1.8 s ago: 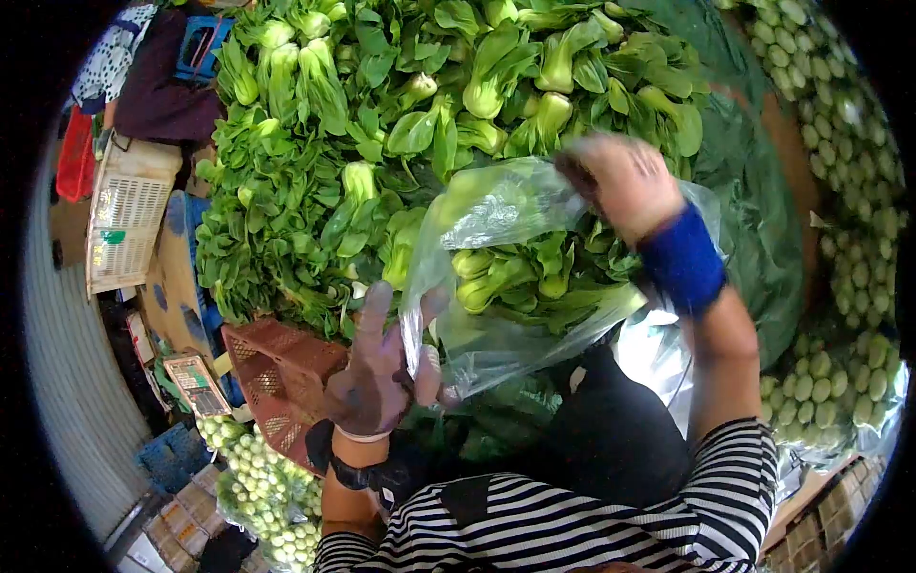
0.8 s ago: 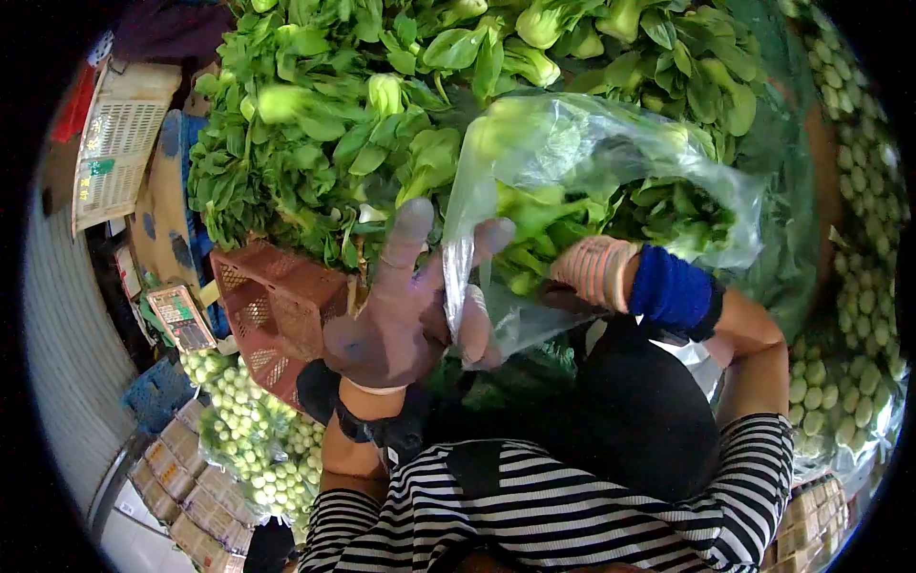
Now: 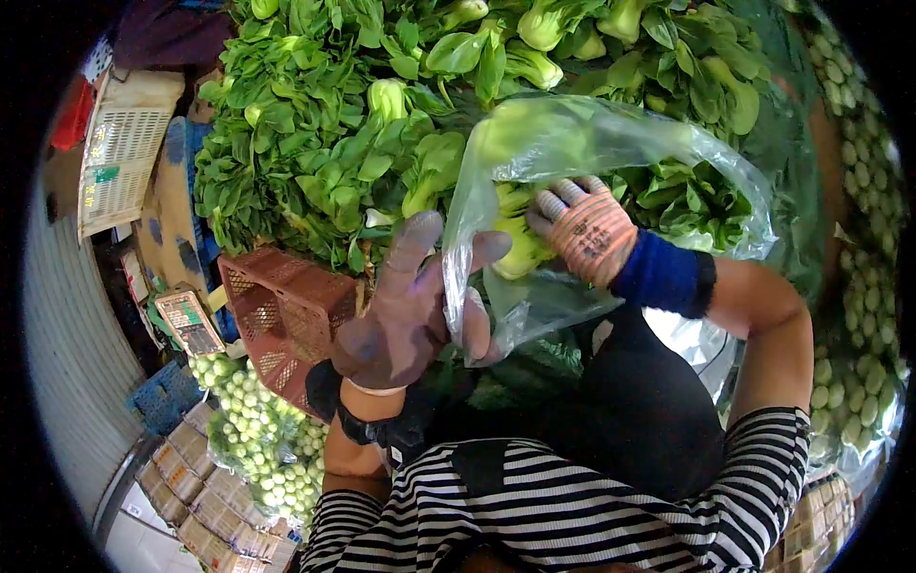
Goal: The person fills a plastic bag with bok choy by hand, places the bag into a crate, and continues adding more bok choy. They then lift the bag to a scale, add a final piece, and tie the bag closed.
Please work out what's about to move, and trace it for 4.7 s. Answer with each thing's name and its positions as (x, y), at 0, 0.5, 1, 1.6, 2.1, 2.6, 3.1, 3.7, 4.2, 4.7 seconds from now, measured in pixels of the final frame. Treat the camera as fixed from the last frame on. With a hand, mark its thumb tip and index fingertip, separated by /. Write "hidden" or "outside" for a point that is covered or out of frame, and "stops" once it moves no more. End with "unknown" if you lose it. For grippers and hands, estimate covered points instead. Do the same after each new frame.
clear plastic bag of bok choy: (594, 222) (649, 210) (624, 225) outside outside (238, 506) (268, 490) (264, 464) (242, 457) (233, 446)
bok choy head: (530, 249) (517, 262) (557, 277) hidden hidden hidden hidden hidden hidden hidden
left hand: (316, 325)/(432, 206) (331, 328)/(426, 195) (302, 313)/(418, 183) (168, 516)/(161, 473) outside (218, 533)/(208, 511) (246, 490)/(241, 471) (246, 480)/(240, 473) (282, 384)/(283, 371) (272, 310)/(269, 300)
right hand: (552, 235)/(535, 216) (541, 263)/(539, 249) (775, 222)/(771, 205) unknown

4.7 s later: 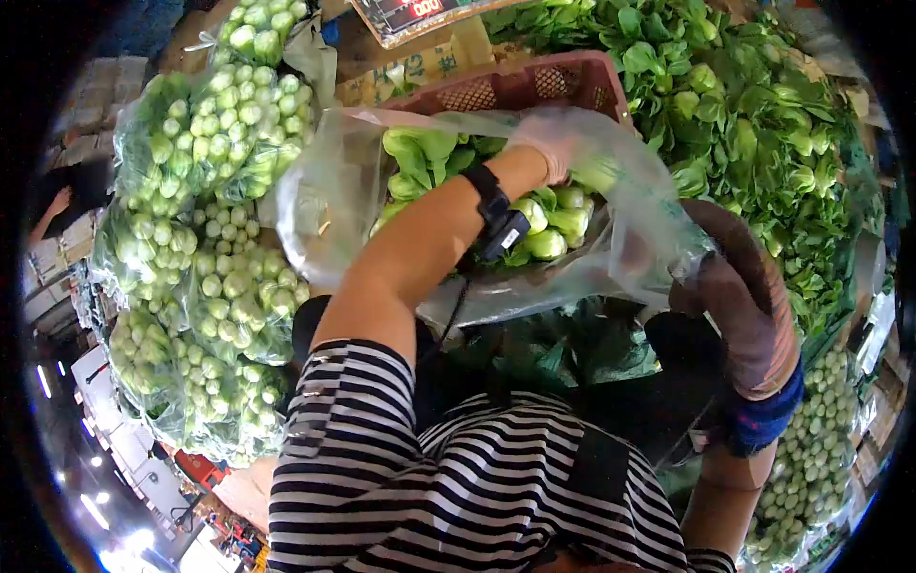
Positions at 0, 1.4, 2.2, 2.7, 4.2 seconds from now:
clear plastic bag of bok choy: (487, 215) (474, 199) (464, 206) (467, 207) (483, 219)
left hand: (571, 140)/(572, 128) (552, 170)/(560, 148) (564, 228)/(563, 189) (555, 182)/(573, 154) (501, 244)/(506, 220)
right hand: (702, 267)/(682, 210) (700, 273)/(686, 215) (689, 293)/(687, 232) (687, 300)/(683, 235) (676, 323)/(669, 260)

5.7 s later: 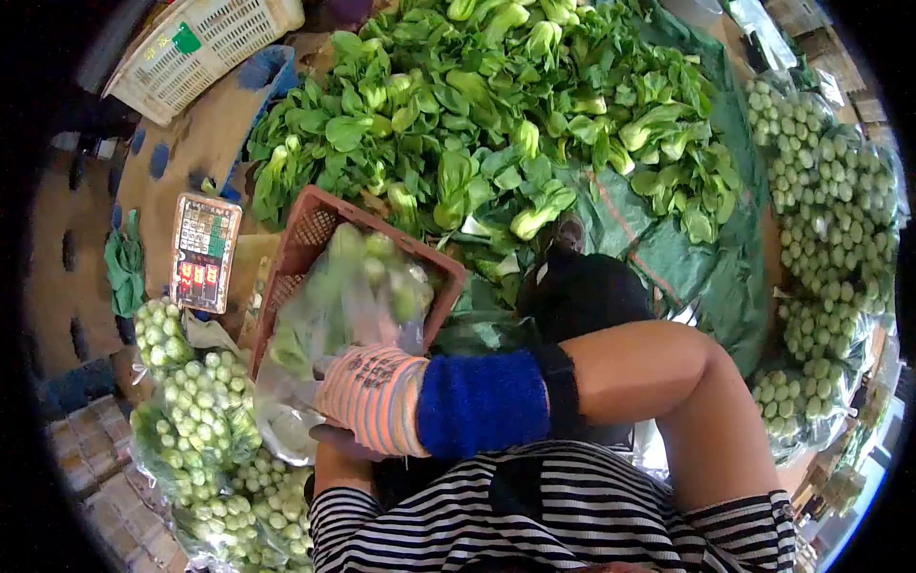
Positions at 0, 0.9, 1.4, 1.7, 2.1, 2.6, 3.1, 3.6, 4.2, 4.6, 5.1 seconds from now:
clear plastic bag of bok choy: (351, 315) (356, 307) (330, 360) (330, 360) (330, 360) (318, 365) (318, 356) (277, 389) (287, 363) (260, 382) (269, 370)
large leafy bok choy head: (527, 146) (531, 149) (423, 270) (273, 489) (315, 426) (351, 361) (350, 314) (321, 265) (336, 276) hidden hidden
long bok choy head: (541, 212) (541, 212) (541, 212) (522, 220) (605, 121) (366, 475) (394, 443) (311, 408) (333, 362) (289, 367) (289, 308)
left hand: (398, 310)/(377, 277) (407, 291)/(405, 273) (460, 273)/(410, 224) (295, 497)/(264, 459) (325, 445)/(296, 408) (352, 381)/(336, 367) (355, 351)/(347, 344) (308, 284)/(307, 283) (345, 277)/(315, 261) (324, 378)/(309, 324) (320, 300)/(309, 296)
right hand: (336, 416)/(339, 384) (532, 141)/(542, 136) (531, 208)/(514, 189) (548, 206)/(526, 191) (617, 110)/(603, 95) (352, 471)/(336, 431) (388, 435)/(353, 394) (261, 404)/(282, 311) (309, 370)/(317, 298) (263, 362)/(249, 308) (275, 325)/(268, 305)

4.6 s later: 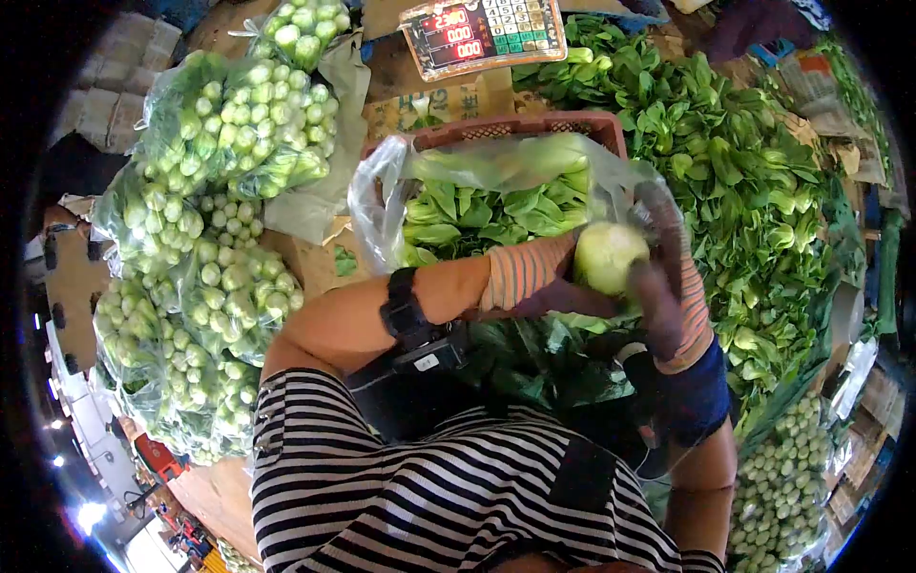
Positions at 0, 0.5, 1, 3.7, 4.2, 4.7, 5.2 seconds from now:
clear plastic bag of bok choy: (501, 208) (567, 229) (665, 243) (502, 207) (516, 214) (567, 216) (408, 383)
long bok choy head: (608, 265) (527, 172) (544, 173) hidden hidden hidden hidden
thick pale bok choy head: hidden hidden hidden hidden (741, 211) (758, 252) (610, 525)
left hand: (600, 299)/(625, 248) (562, 202)/(552, 185) (549, 200)/(543, 180) (542, 232)/(554, 212) (542, 247)/(553, 225) (544, 234)/(553, 205) (652, 422)/(666, 263)
right hand: (642, 254)/(651, 194) (684, 254)/(671, 221) (648, 330)/(657, 280) (701, 279)/(694, 254) (731, 218)/(741, 218) (755, 275)/(749, 260) (665, 400)/(733, 330)

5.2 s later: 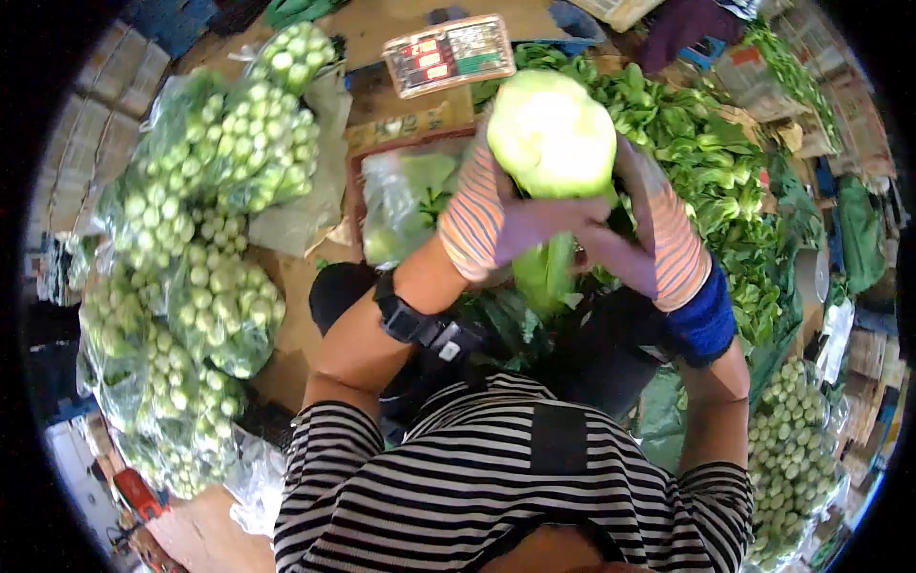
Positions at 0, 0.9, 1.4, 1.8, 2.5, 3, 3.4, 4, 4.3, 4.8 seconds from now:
clear plastic bag of bok choy: (412, 203) (471, 192) (475, 183) (508, 181) (480, 204) (427, 179) (387, 170) (389, 154) (386, 156) (378, 160)
thick pale bok choy head: (551, 165) (351, 148) (525, 218) (532, 235) (524, 243) hidden hidden hidden hidden hidden
left hand: (589, 216)/(554, 104) (402, 177)/(386, 124) (526, 239)/(527, 222) (503, 245)/(504, 243) (375, 209)/(386, 200) (299, 160)/(342, 142) (285, 171)/(327, 163) (282, 154)/(329, 149) (298, 154)/(326, 154) (313, 166)/(322, 155)
right hand: (599, 215)/(609, 130) (571, 155)/(560, 143) (578, 160)/(569, 145) (580, 152)/(567, 149) (577, 137)/(567, 142) (406, 196)/(403, 186) (434, 171)/(437, 169) (437, 156)/(434, 158) (440, 153)/(442, 150) (421, 157)/(418, 158)

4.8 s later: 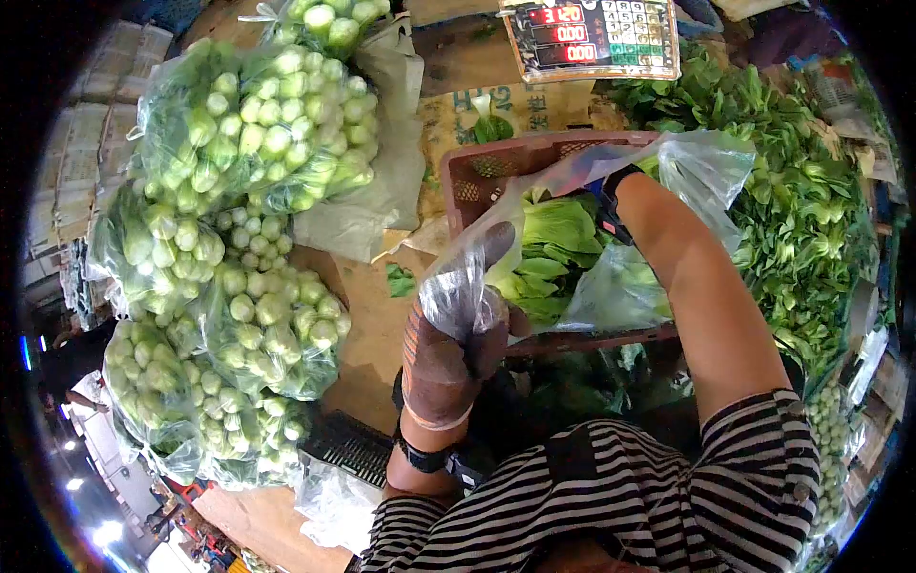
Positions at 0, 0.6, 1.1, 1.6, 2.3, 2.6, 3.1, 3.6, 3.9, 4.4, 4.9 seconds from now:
clear plastic bag of bok choy: (572, 246) (594, 240) (611, 236) (622, 239) (708, 289) (690, 263) (644, 236) (657, 237) (697, 259) (626, 330) (627, 296)
bok choy head: hidden hidden hidden hidden hidden (778, 286) (740, 254) (743, 171) (807, 210) (611, 307) (553, 255)
bok choy head: hidden hidden hidden hidden hidden (747, 186) (747, 186) (716, 147) (795, 189) (563, 236) (533, 195)
left hand: (490, 294)/(488, 247) (499, 274)/(496, 215) (495, 255)/(499, 197) (510, 278)/(503, 201) (457, 234)/(491, 167) (534, 214)/(539, 152) (506, 185)/(514, 124) (545, 182)/(532, 123) (572, 249)/(537, 181) (515, 296)/(534, 273) (524, 283)/(541, 223)
right hand: (549, 168)/(540, 164) (525, 185)/(510, 182) (521, 193)/(517, 176) (517, 238)/(493, 206) (810, 314)/(809, 284) (825, 294)/(827, 284) (733, 267)/(737, 245) (712, 178)/(715, 183) (804, 212)/(791, 201) (606, 311)/(563, 277) (537, 248)/(528, 205)

